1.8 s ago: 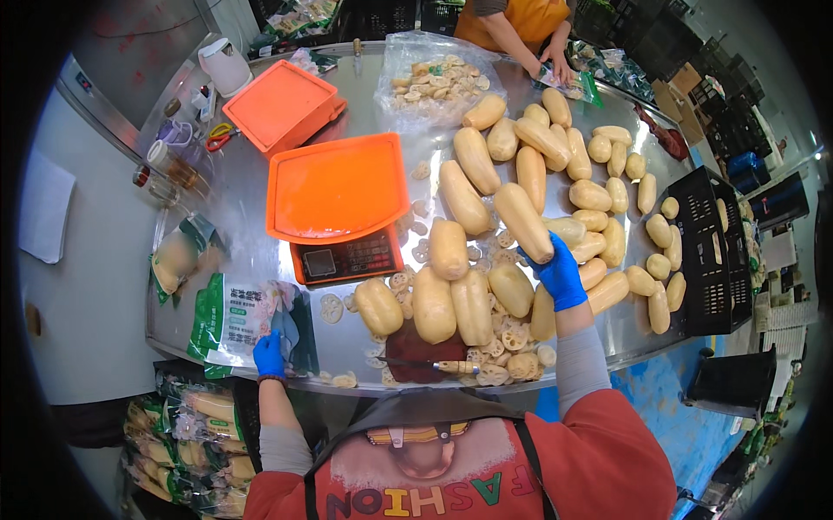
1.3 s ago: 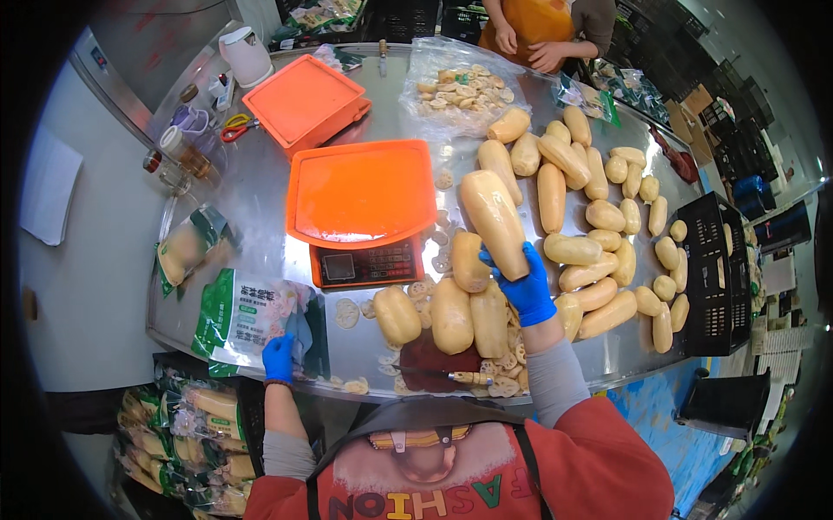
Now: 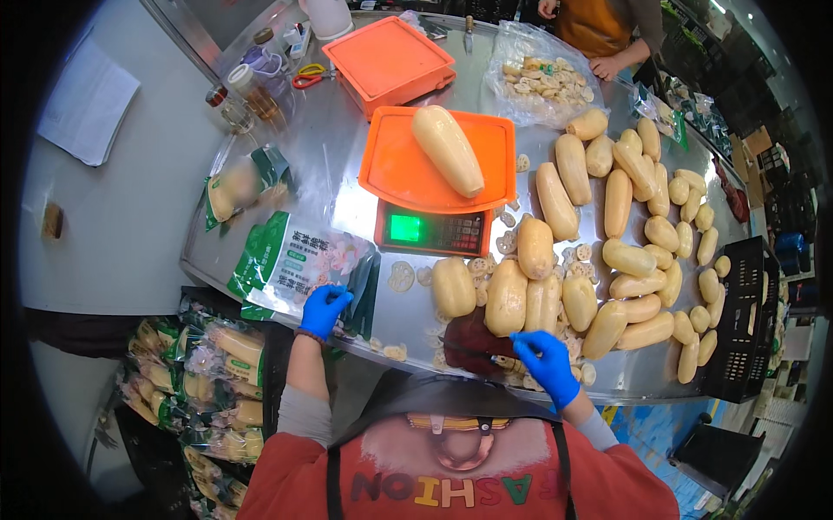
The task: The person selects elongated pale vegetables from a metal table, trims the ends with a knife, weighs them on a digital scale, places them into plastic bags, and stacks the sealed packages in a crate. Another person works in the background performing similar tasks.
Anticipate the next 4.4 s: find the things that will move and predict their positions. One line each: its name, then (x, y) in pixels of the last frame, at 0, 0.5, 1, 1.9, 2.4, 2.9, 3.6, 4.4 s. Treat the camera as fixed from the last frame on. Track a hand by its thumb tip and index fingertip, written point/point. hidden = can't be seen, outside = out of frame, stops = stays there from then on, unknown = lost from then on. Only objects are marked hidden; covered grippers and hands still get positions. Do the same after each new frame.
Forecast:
long peeled lotus root: (448, 151) (445, 151) (440, 157) (517, 289) (526, 313) (442, 169) (438, 165) (446, 148)
knife with pale handle: (500, 360) (493, 358) (528, 356) (555, 310) (617, 308) (504, 366) stops
green and clear plastic bag: (307, 269) (348, 295) (348, 295) (348, 295) (348, 295) (348, 295) (306, 275) (301, 272)
left hand: (349, 296)/(343, 290) (419, 185)/(441, 146) (436, 156)/(462, 141) (525, 324)/(519, 275) (522, 347)/(526, 287) (435, 188)/(462, 153) (367, 307)/(349, 289) (350, 304)/(347, 299)
right hand: (519, 345)/(520, 334) (506, 376)/(515, 358) (528, 373)/(527, 356) (557, 334)/(568, 315) (604, 309)/(606, 308) (512, 378)/(517, 365) (517, 324)/(521, 308) (464, 176)/(471, 144)

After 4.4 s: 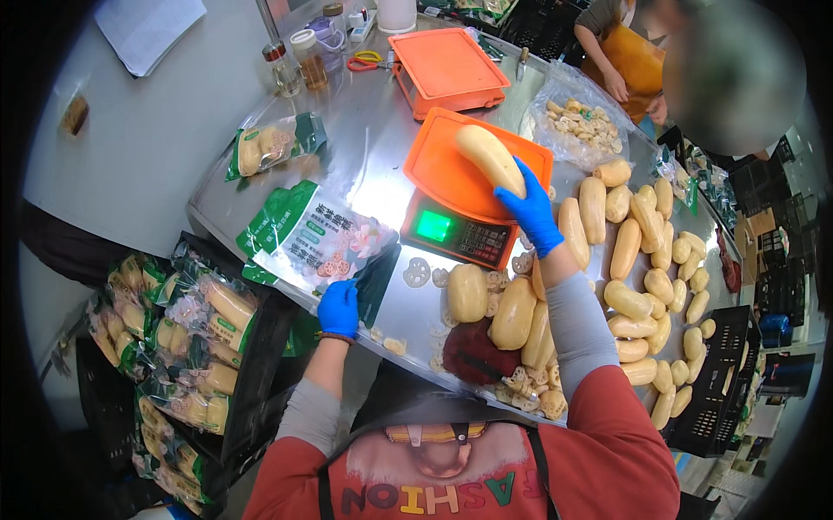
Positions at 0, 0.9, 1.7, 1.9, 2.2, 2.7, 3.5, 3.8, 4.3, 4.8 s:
long peeled lotus root: (492, 160) (380, 282) (351, 266) (357, 251) (370, 245) (356, 235) (338, 248) (328, 252) (332, 251) (329, 260)
green and clear plastic bag: (320, 243) (308, 238) (311, 245) (333, 247) (356, 250) (345, 248) (339, 256) (326, 257) (328, 257) (325, 263)
left hand: (356, 288)/(353, 283) (342, 269)/(340, 266) (404, 303)/(405, 281) (419, 315)/(422, 295) (332, 285)/(328, 285) (331, 270)/(333, 273) (320, 273)/(332, 260) (306, 271)/(308, 256) (302, 244)/(314, 245) (303, 251)/(310, 252)
right hand: (501, 190)/(513, 163) (402, 308)/(398, 280) (394, 295)/(389, 270) (394, 287)/(386, 266) (392, 272)/(382, 270) (374, 261)/(372, 256) (449, 310)/(440, 290) (615, 332)/(623, 319) (628, 299)/(648, 285) (642, 235)/(661, 220)

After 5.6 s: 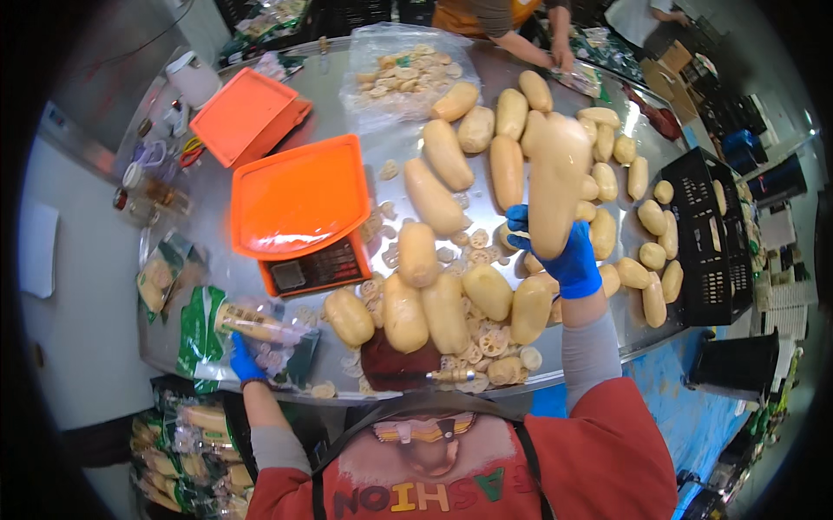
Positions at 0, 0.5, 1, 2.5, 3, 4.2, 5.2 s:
long peeled lotus root: (256, 326) (263, 315) (267, 315) (258, 317) (204, 324) hidden hidden
plump peeled lotus root: (556, 185) (360, 335) (355, 366) (251, 347) (200, 347) hidden hidden
green and clear plastic bag: (251, 337) (264, 329) (267, 331) (257, 333) (204, 339) (202, 468) outside
filled lotus root package: (165, 272) (165, 272) (165, 272) (165, 272) (165, 272) (165, 272) (170, 229)
left hand: (233, 335)/(242, 330) (243, 334)/(252, 333) (256, 353)/(258, 351) (300, 374)/(305, 372) (184, 368)/(187, 356) (242, 509)/(231, 504) outside
right hand: (575, 204)/(525, 201) (363, 358)/(359, 304) (365, 385)/(350, 335) (292, 366)/(278, 354) (301, 339)/(290, 296) (209, 469)/(196, 454) (169, 215)/(172, 205)

